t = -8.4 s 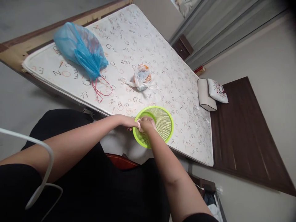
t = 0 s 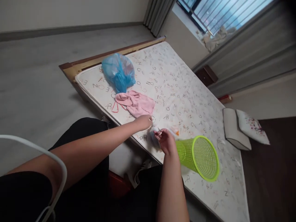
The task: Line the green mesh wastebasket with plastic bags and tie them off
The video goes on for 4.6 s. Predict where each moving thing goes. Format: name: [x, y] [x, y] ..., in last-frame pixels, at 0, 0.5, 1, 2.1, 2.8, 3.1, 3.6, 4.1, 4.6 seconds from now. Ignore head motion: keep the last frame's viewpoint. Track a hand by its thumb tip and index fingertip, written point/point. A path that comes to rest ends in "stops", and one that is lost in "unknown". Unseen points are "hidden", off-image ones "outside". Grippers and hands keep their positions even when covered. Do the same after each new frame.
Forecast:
white plastic bag with orange print: [162, 136] [159, 139] [164, 138] [164, 124] [156, 131] [157, 123] [162, 123] [163, 125] [162, 125]
left hand: [151, 122]/[152, 121] [159, 133]/[157, 126] [161, 124]/[158, 122] [154, 116]/[157, 113] [159, 121]/[161, 124] [151, 110]/[154, 109] [162, 110]/[159, 109] [166, 116]/[166, 114] [172, 118]/[168, 110]
right hand: [163, 131]/[163, 132] [169, 134]/[168, 126] [167, 137]/[164, 132] [184, 134]/[181, 130] [168, 130]/[167, 129] [178, 131]/[173, 131] [184, 134]/[184, 125] [175, 131]/[170, 126] [166, 133]/[163, 130]

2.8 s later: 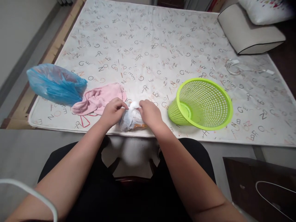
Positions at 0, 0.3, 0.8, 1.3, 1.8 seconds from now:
white plastic bag with orange print: [133, 117] [130, 108] [129, 106] [132, 108] [131, 108]
left hand: [121, 108]/[125, 109] [107, 103]/[108, 99] [111, 95]/[111, 95] [117, 99]/[120, 95] [115, 100]/[116, 91]
right hand: [141, 108]/[141, 107] [153, 100]/[151, 104] [153, 101]/[147, 92] [144, 106]/[138, 104] [139, 113]/[136, 112]

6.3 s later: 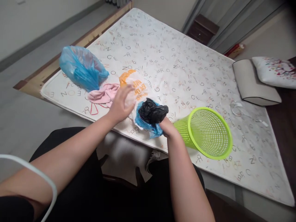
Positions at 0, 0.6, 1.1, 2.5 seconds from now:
white plastic bag with orange print: [133, 88] [135, 81] stops
black plastic bag: [152, 112] [143, 99] hidden [149, 106]
small crumpled blue drawstring bag: [147, 125] [148, 121] [158, 110] [158, 122]
left hand: [137, 105]/[134, 89] [132, 101]/[133, 102] unknown
right hand: [149, 116]/[148, 110] [155, 111]/[155, 109] [169, 109]/[169, 105] [171, 105]/[169, 100]

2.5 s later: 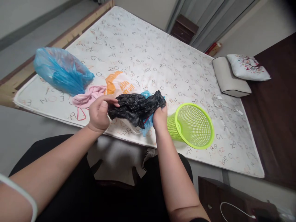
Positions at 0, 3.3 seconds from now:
black plastic bag: [136, 107] [129, 115]
right hand: [157, 104]/[156, 100] [127, 119]/[123, 115]

